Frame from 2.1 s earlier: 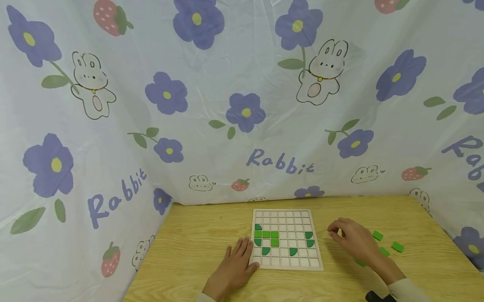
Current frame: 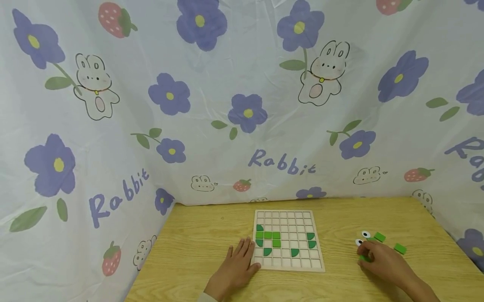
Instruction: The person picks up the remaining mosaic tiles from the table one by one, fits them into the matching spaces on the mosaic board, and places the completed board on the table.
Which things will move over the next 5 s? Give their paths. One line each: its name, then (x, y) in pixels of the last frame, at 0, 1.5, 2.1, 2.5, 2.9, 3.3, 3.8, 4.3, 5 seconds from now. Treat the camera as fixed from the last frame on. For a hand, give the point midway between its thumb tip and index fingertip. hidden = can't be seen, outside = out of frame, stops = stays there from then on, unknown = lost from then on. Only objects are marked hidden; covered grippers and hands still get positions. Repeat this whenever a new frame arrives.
light green square tile: (364, 258) (341, 245) (330, 240) (316, 235) (304, 232) (292, 231) (281, 233) (274, 236) (268, 243)
right hand: (346, 256) (329, 246) (316, 240) (304, 236) (292, 232) (281, 231) (271, 234) (262, 238) (259, 243)

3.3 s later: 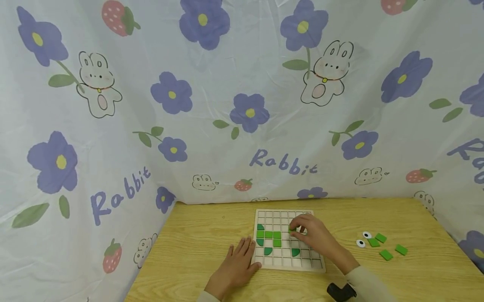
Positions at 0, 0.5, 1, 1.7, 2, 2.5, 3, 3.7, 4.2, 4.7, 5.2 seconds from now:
light green square tile: (293, 231) (282, 233) (274, 236) (269, 242) stops
right hand: (282, 231) (271, 233) (263, 237) (259, 242) (259, 244) (260, 244) (261, 242) (275, 235) (297, 228) (315, 228) (331, 232)

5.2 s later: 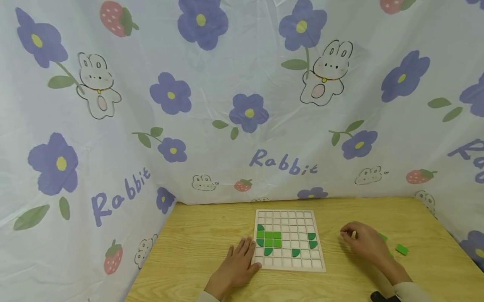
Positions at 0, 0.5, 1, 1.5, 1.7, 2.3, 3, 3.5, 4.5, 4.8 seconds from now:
white eye tile: hidden hidden (361, 244) (362, 244) (362, 244) (360, 243) (343, 233) (329, 229) (304, 222) (300, 223)
right hand: (331, 232) (342, 238) (346, 242) (349, 243) (349, 242) (346, 241) (331, 233) (317, 229) (294, 222) (289, 223)

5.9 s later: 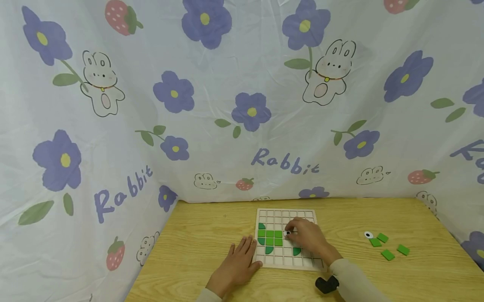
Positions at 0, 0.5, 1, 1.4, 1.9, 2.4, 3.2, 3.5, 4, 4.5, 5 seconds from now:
right hand: (279, 232) (278, 233) (279, 231) (284, 227) (293, 225) (308, 224) (340, 226) (354, 227) (356, 231) stops

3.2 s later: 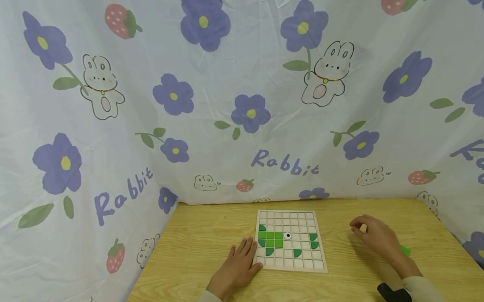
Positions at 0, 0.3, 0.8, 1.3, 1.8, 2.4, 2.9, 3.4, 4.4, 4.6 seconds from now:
white eye tile: (369, 236) (369, 236) (369, 235) (368, 237) (367, 235) (352, 230) (331, 227) (312, 228) (295, 235) (295, 235)
right hand: (341, 227) (355, 228) (357, 232) (357, 234) (354, 233) (339, 229) (319, 227) (301, 227) (286, 234) (286, 234)

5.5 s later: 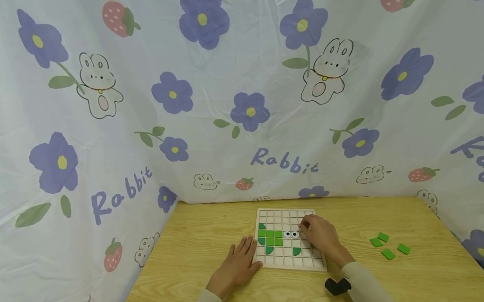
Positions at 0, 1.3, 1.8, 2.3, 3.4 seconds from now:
right hand: (292, 226) (336, 224) (354, 225) (370, 227) (373, 239)

